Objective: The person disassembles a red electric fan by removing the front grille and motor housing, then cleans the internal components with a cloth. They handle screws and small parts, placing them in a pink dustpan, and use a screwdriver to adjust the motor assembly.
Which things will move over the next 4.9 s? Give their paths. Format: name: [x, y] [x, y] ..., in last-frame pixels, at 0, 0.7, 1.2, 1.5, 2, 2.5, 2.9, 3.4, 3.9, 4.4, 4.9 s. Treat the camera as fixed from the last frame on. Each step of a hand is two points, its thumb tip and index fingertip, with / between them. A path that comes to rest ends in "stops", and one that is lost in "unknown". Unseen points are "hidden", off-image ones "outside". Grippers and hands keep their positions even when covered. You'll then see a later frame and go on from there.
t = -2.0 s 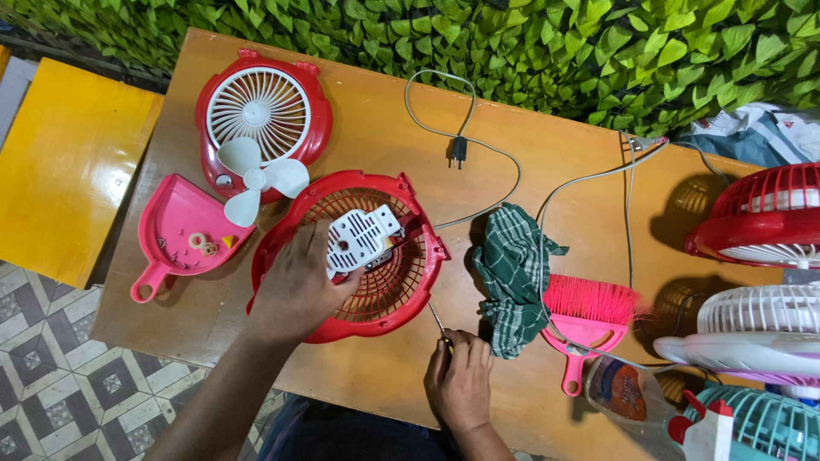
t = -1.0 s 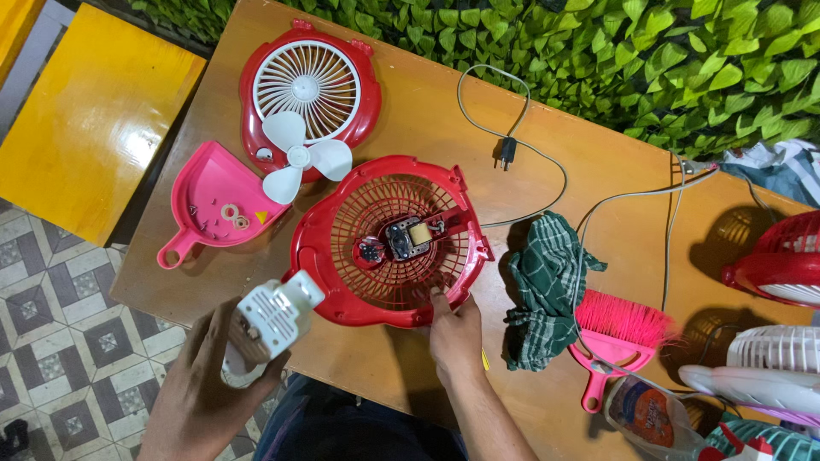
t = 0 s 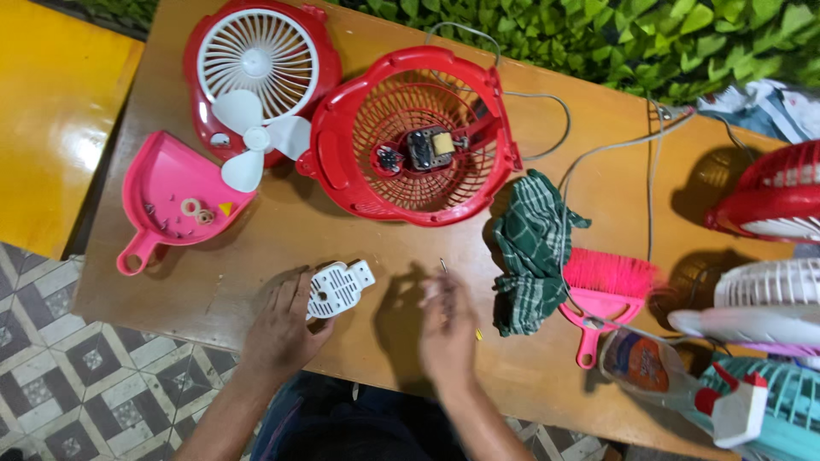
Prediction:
left hand: [332, 319]/[307, 268] [311, 322]/[306, 274] [313, 316]/[315, 273] [317, 315]/[317, 274] [316, 315]/[314, 273] [314, 318]/[310, 272] [315, 321]/[310, 271] [316, 320]/[307, 269] [319, 323]/[307, 274] [303, 303]/[296, 285] [293, 291]/[296, 272]
right hand: [435, 291]/[435, 271] [353, 313]/[367, 278] [368, 309]/[382, 278] [371, 301]/[376, 288] [364, 293]/[367, 277] [363, 290]/[369, 280] [365, 290]/[371, 280] [363, 291]/[369, 282] [366, 291]/[372, 288] [365, 278]/[375, 298] [359, 268]/[372, 298]

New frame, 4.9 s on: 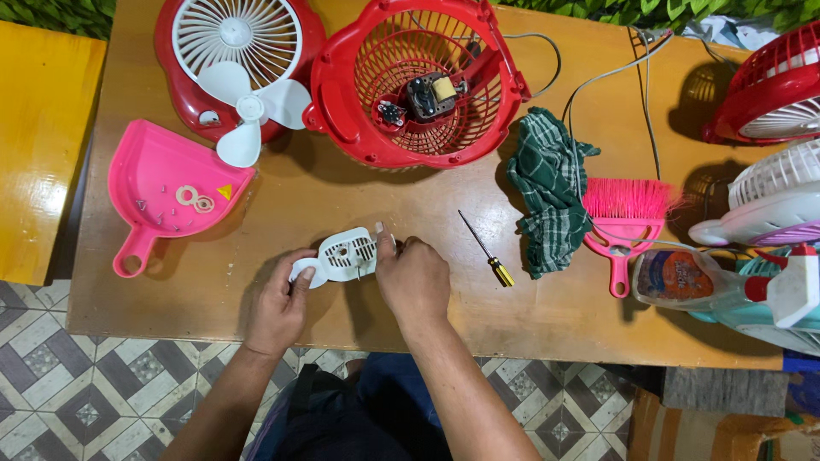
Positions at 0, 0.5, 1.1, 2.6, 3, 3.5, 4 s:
white slotted motor cover: [345, 255] [346, 250] [347, 251] [315, 221] [316, 216] [312, 224] [282, 221]
left hand: [311, 271]/[310, 254] [307, 257]/[310, 248] [301, 267]/[310, 249] [270, 255]/[281, 245] [275, 251]/[285, 237] [266, 257]/[278, 244] [239, 265]/[251, 248]
right hand: [381, 228]/[398, 260] [385, 248]/[393, 228] [383, 250]/[392, 241] [481, 263]/[499, 245] [382, 243]/[392, 225] [382, 246]/[385, 239] [372, 243]/[373, 232]

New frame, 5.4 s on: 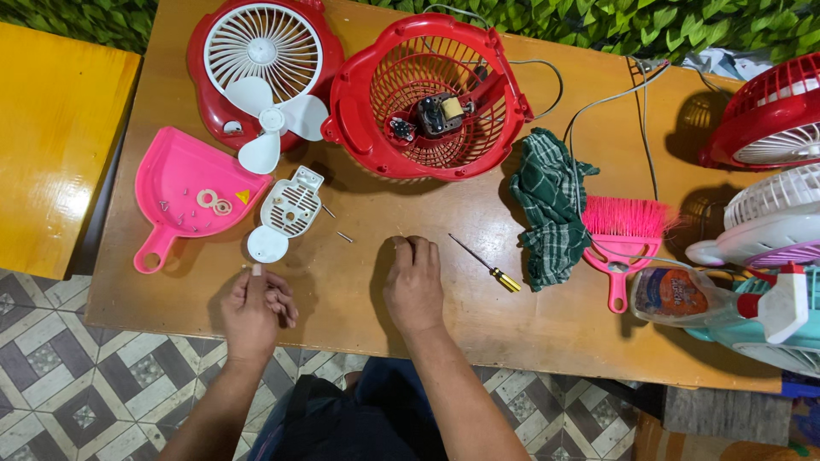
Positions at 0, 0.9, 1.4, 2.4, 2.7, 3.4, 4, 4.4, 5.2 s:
left hand: [258, 267]/[279, 289] [299, 284]/[306, 296] [300, 286]/[304, 297] [291, 278]/[303, 291] [291, 276]/[304, 291] [305, 273]/[304, 295] [307, 271]/[305, 296] [302, 277]/[305, 297] [307, 266]/[335, 278]
right hand: [402, 262]/[397, 240] [397, 260]/[397, 250] [392, 264]/[392, 252] [295, 303]/[292, 284] [297, 302]/[291, 286] [325, 224]/[328, 217] [330, 225]/[330, 213] [311, 295]/[310, 284] [318, 305]/[313, 285]

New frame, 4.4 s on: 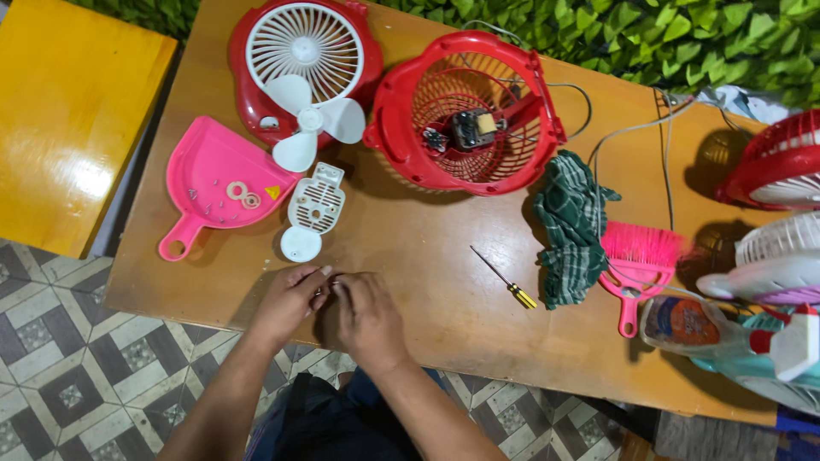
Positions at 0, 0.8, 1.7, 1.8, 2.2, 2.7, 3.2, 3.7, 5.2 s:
left hand: [327, 271]/[328, 291] [335, 261]/[360, 276] [201, 165]/[203, 174] [203, 160]/[199, 173] [205, 162]/[187, 167] [222, 178]/[202, 158] [250, 226]/[232, 194] [385, 274]/[366, 228] [445, 282]/[434, 238]
right hand: [340, 290]/[341, 279] [349, 302]/[347, 281] [440, 282]/[444, 268] [441, 284]/[446, 267] [442, 281]/[447, 265] [444, 284]/[449, 269] [467, 286]/[486, 261] [562, 283]/[606, 259] [564, 282]/[605, 262]

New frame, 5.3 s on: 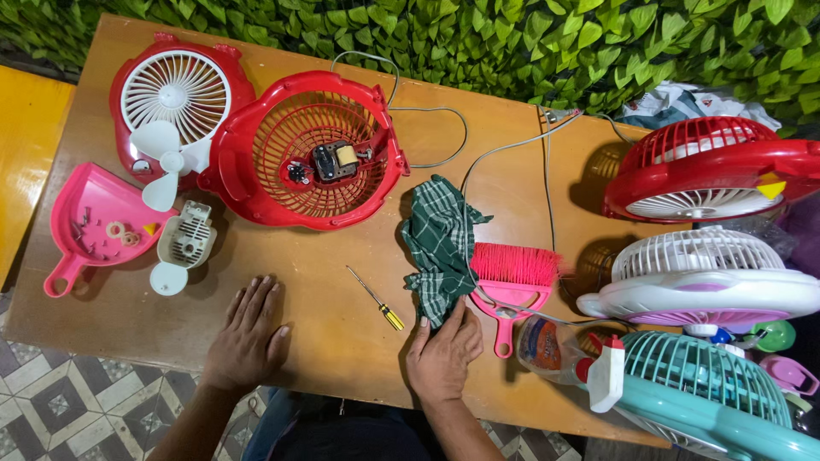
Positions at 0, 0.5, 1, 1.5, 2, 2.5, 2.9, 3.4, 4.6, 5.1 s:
red fan housing with motor: [306, 151] [306, 151] [306, 151] [300, 165] [285, 231] [278, 241] [275, 233] stops
yellow-handled screwdriver: [378, 301] [378, 301] [376, 292] [374, 307] [421, 330] [462, 267] [389, 250] [379, 255] [382, 245] [330, 232]
left hand: [285, 326]/[272, 284] [262, 329]/[248, 291] [273, 237]/[256, 190] [255, 248]/[265, 215] [240, 319]/[215, 279] [247, 283]/[250, 276] [255, 283]/[191, 249] [298, 242]/[290, 234] [289, 232]/[289, 235] [281, 235]/[285, 239]
right hand: [424, 321]/[466, 298] [422, 327]/[461, 305] [395, 335]/[399, 305] [400, 333]/[406, 313] [436, 336]/[439, 325] [468, 259]/[453, 268] [410, 238]/[393, 240] [397, 242]/[384, 245] [369, 238]/[363, 245] [309, 224]/[327, 235]

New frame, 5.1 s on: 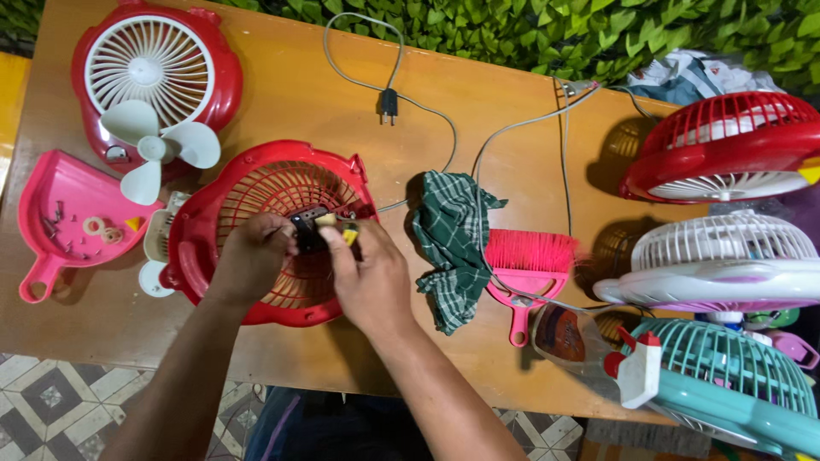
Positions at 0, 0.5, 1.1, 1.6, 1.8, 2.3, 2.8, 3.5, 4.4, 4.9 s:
yellow-handled screwdriver: [347, 234] [437, 296] [407, 298] [422, 289] stops
left hand: [287, 231]/[292, 234] [310, 244]/[305, 234] [305, 239]/[298, 228] [307, 231]/[302, 225] [308, 227]/[308, 224] [308, 242]/[306, 229] [298, 238]/[298, 229] [296, 229]/[300, 227] [298, 227]/[299, 228] [284, 248]/[285, 246]
right hand: [326, 229]/[346, 239] [456, 286]/[447, 294] [416, 300]/[453, 279] [352, 273]/[363, 291] [354, 272]/[365, 289] [350, 274]/[375, 296] [320, 242]/[318, 219] [316, 257]/[319, 225] [317, 260]/[319, 220] [317, 256]/[317, 211]

